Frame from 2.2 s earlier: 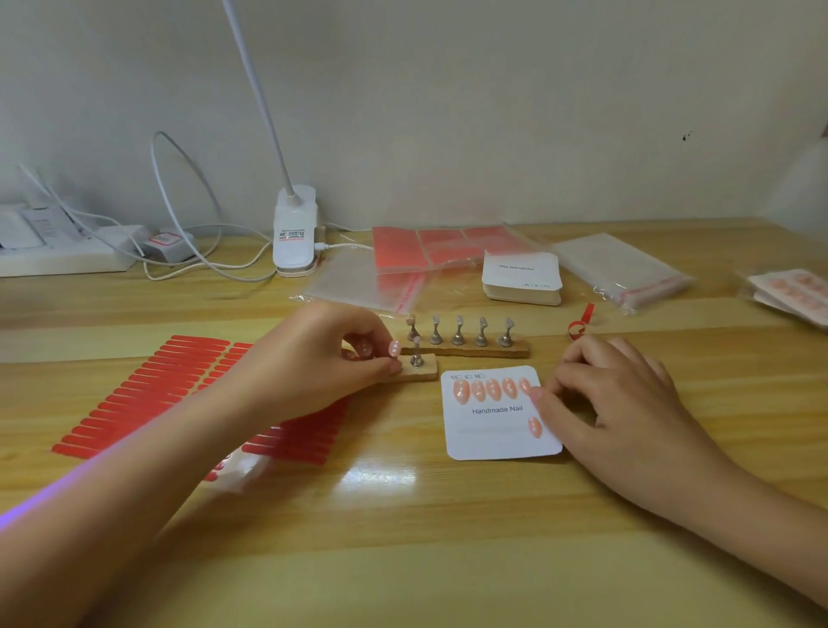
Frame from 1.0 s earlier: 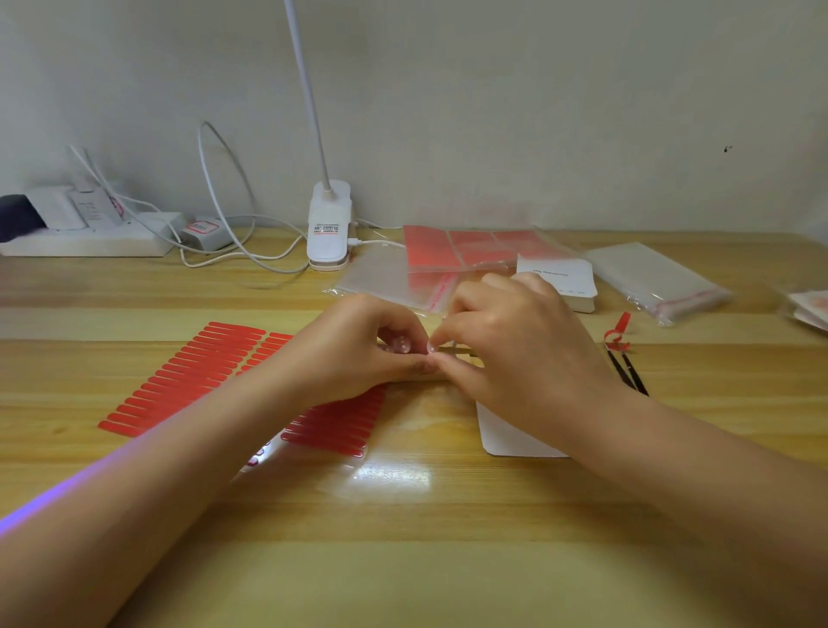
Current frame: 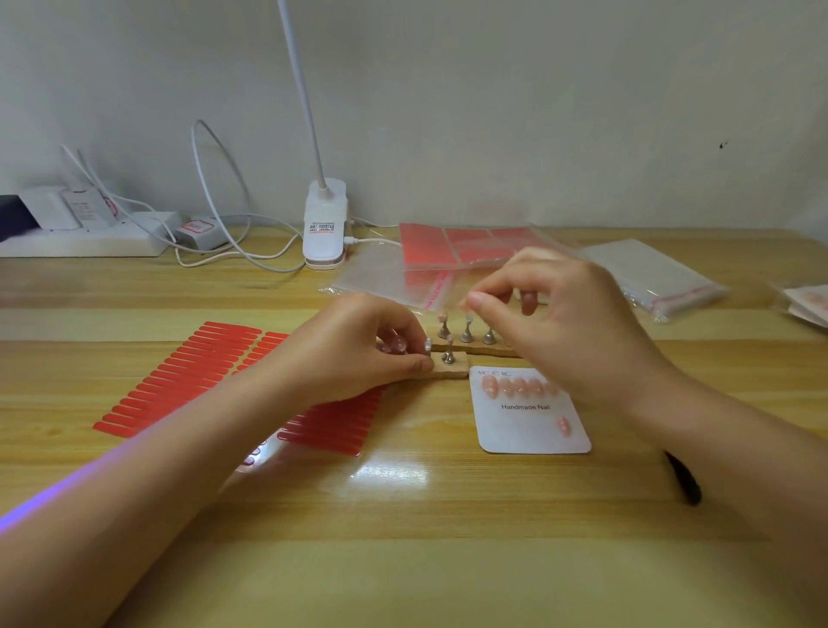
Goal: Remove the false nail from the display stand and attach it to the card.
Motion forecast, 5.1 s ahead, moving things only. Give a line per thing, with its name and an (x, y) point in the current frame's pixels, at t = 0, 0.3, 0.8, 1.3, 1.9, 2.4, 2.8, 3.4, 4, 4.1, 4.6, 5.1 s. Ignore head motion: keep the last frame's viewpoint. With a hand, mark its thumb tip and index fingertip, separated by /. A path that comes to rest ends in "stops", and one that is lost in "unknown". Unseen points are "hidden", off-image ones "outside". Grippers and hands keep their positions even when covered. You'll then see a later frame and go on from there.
pink false nail: (468, 302) (573, 357) (562, 400) (547, 418) stops
left hand: (439, 361)/(431, 357) (467, 337)/(454, 308) (552, 480)/(562, 461) (544, 467)/(564, 461) (542, 463)/(566, 459) (544, 463)/(568, 459) (541, 461)/(565, 457) (516, 459)/(530, 460) (445, 364)/(432, 290) (429, 368)/(432, 304) (413, 364)/(401, 351) (410, 364)/(402, 357)
right hand: (464, 295)/(459, 307) (570, 365)/(558, 365) (566, 410)/(557, 408) (560, 418)/(553, 425) (559, 424)/(554, 430) (580, 410)/(560, 419) (566, 424)/(564, 444) (571, 423)/(543, 424) (558, 437)/(539, 432) (559, 436)/(538, 431) (545, 404)/(516, 388) (391, 349)/(384, 327)

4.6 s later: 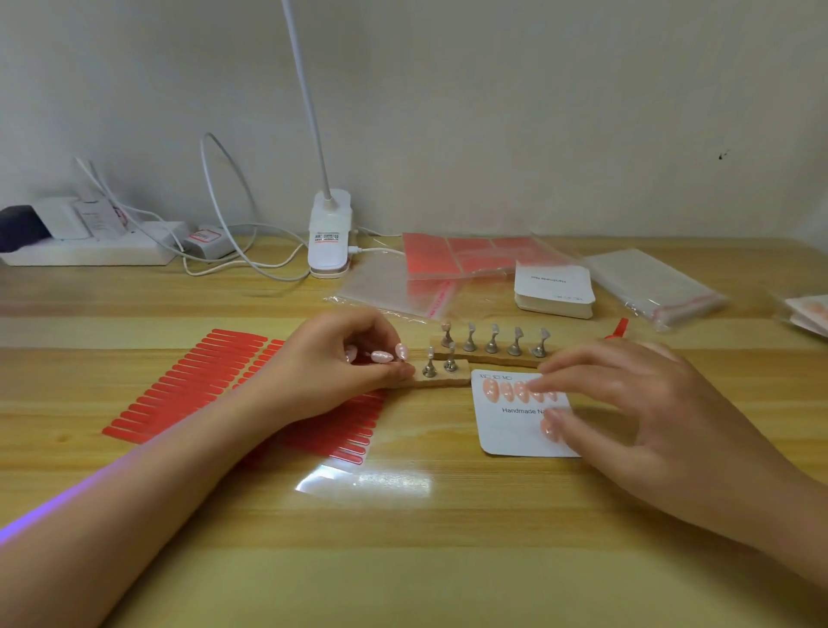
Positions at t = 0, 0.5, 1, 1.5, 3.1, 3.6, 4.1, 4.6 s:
pink false nail: (401, 351) (401, 351) (398, 352) (398, 347) (552, 390) (535, 413) (530, 428) (532, 433)
left hand: (416, 372)/(404, 360) (413, 373)/(405, 366) (408, 372)/(403, 370) (414, 371)/(402, 370) (487, 485)/(508, 473) (513, 484)/(535, 475) stops
right hand: (547, 413)/(518, 397) (395, 358)/(387, 336) (394, 361)/(388, 361) (393, 345)/(394, 357) (549, 400)/(546, 394) (539, 408)/(537, 417) (536, 423)/(529, 430) (535, 429)/(530, 434)

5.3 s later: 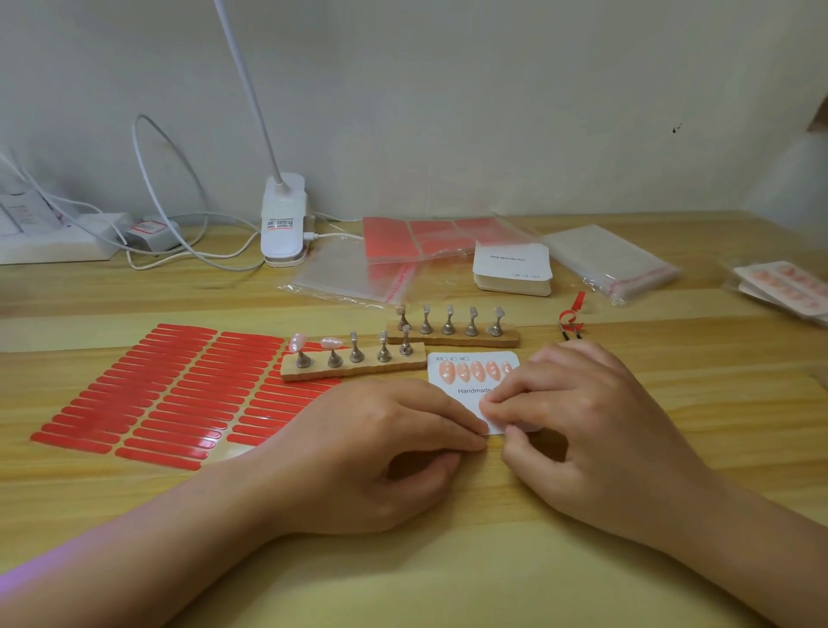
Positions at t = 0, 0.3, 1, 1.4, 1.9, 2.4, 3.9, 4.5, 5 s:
pink false nail: (333, 342) (333, 342) (333, 342) (333, 342) (333, 342) (333, 342) (327, 333) (428, 299) (497, 366)
left hand: (462, 458)/(490, 450) (462, 457)/(490, 450) (459, 453)/(490, 450) (412, 352)/(435, 326) (348, 365)/(330, 356) (345, 356)/(334, 354) (342, 361)/(328, 364) (347, 352)/(347, 335) (433, 453)/(454, 446)
right hand: (504, 417)/(486, 423) (509, 397)/(490, 404) (507, 411)/(499, 416) (510, 410)/(500, 416) (494, 400)/(507, 416) (490, 403)/(494, 413) (307, 320)/(315, 330) (422, 299)/(413, 306) (496, 379)/(481, 357)

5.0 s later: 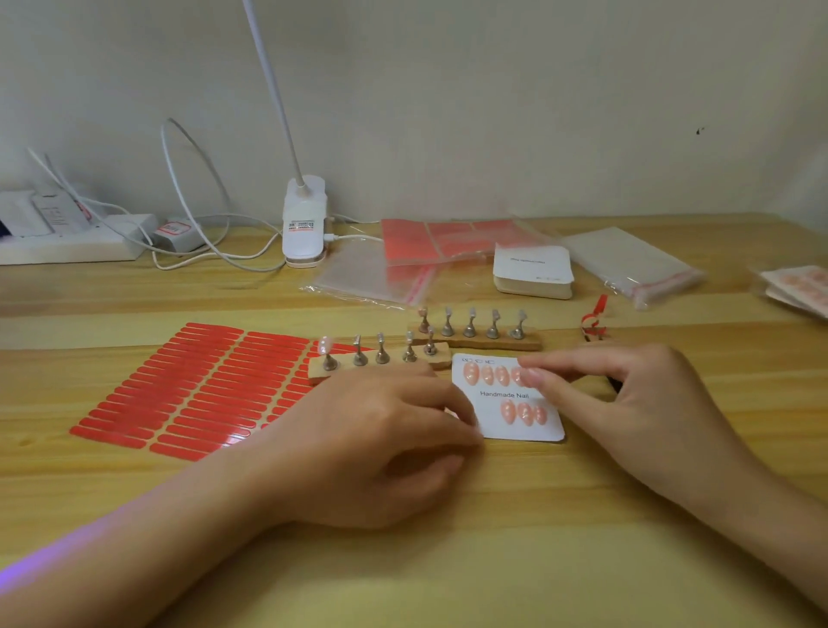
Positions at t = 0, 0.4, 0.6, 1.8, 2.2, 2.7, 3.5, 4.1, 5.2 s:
pink false nail: (523, 369) (505, 390) (500, 398) (496, 414) stops
left hand: (460, 456)/(479, 448) (470, 471)/(495, 451) (470, 469)/(495, 447) (470, 463)/(495, 445) (469, 462)/(494, 443) (468, 463)/(492, 445) (343, 388)/(339, 343) (341, 374)/(335, 361) (337, 368)/(324, 364)
right hand: (521, 382)/(508, 361) (510, 404)/(501, 400) (507, 401)/(493, 405) (495, 416)/(492, 419) (512, 404)/(498, 413) (513, 414)/(499, 420) (507, 412)/(506, 428) (503, 410)/(506, 431) (300, 342)/(306, 337)

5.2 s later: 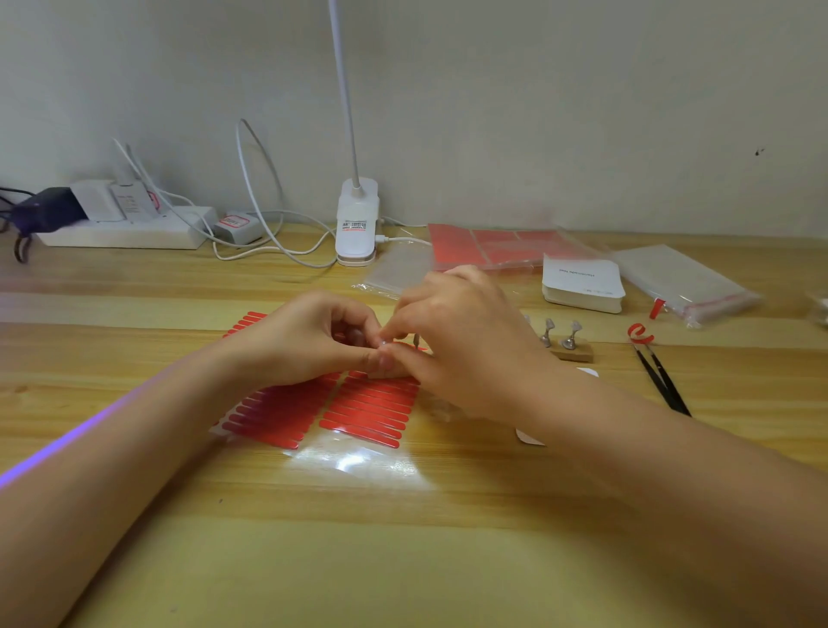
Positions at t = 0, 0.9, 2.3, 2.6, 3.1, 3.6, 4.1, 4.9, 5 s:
white Handmade Nail card: (532, 436) (532, 436) (532, 436) (532, 436) (532, 436) (532, 436) (532, 436) (563, 404) (562, 404)
large pink false nail: (384, 347) (444, 289) (535, 412) (538, 414) (537, 415) stops
left hand: (395, 364)/(384, 359) (402, 370)/(395, 357) (524, 470)/(545, 455) (523, 467)/(546, 456) (523, 465)/(548, 451) (523, 475)/(550, 463) (520, 469)/(547, 458) stops
right hand: (367, 337)/(368, 332) (440, 285)/(434, 295) (537, 419)/(531, 420) (539, 420)/(529, 424) (539, 418)/(525, 424) (546, 418)/(529, 427) (551, 416)/(530, 428) stops

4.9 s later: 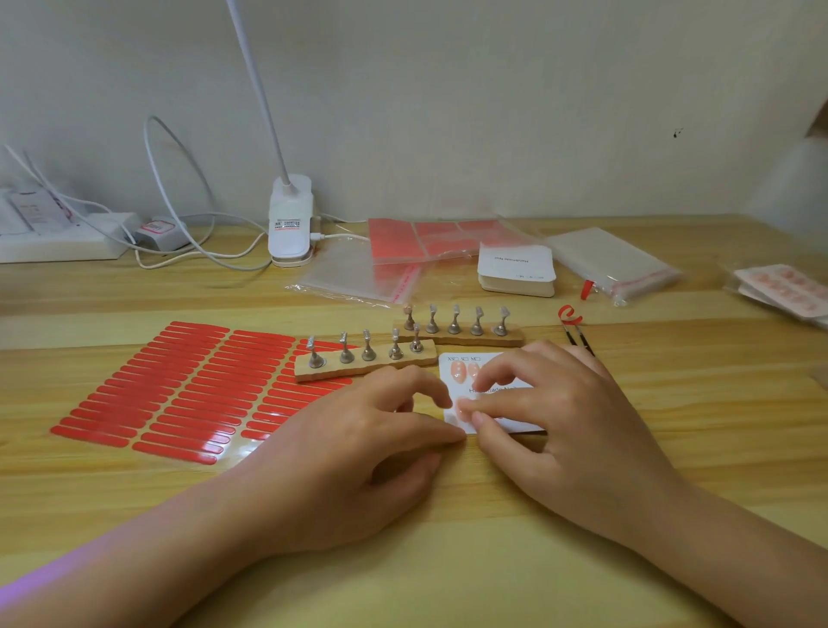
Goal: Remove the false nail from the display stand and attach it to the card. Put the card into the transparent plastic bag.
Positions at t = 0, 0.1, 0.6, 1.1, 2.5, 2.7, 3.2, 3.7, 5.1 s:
white Handmade Nail card: (489, 390) (488, 391) (489, 390) (495, 390) (479, 347) (484, 357) (492, 375) (491, 385) (490, 415)
pink false nail: hidden hidden hidden (504, 404) (507, 376) hidden hidden hidden (509, 431)
pink false nail: hidden hidden hidden (487, 406) (487, 375) (489, 381) (495, 396) (500, 412) (491, 432)
pink false nail: hidden hidden hidden hidden (466, 372) (468, 378) (473, 394) (478, 412) (473, 434)
large pink false nail: (464, 409) (464, 409) (464, 408) hidden (444, 375) (448, 381) (454, 393) (454, 415) (453, 438)
transparent plastic bag: (357, 272) (357, 272) (357, 272) (357, 272) (357, 272) (357, 272) (357, 272) (357, 272) (372, 310)
left hand: (440, 461)/(468, 443) (439, 456)/(470, 441) (438, 458)/(463, 448) (466, 437)/(499, 407) (498, 388)/(502, 348) (499, 392)/(506, 362) (508, 404)/(518, 385) (474, 345)/(501, 368) (428, 275)/(391, 284)
right hand: (473, 404)/(461, 418) (476, 401)/(461, 412) (490, 413)/(497, 437) (527, 392)/(515, 405) (523, 370)/(522, 332) (518, 389)/(491, 356) (514, 406)/(497, 404) (518, 422)/(485, 407) (513, 355)/(527, 407)

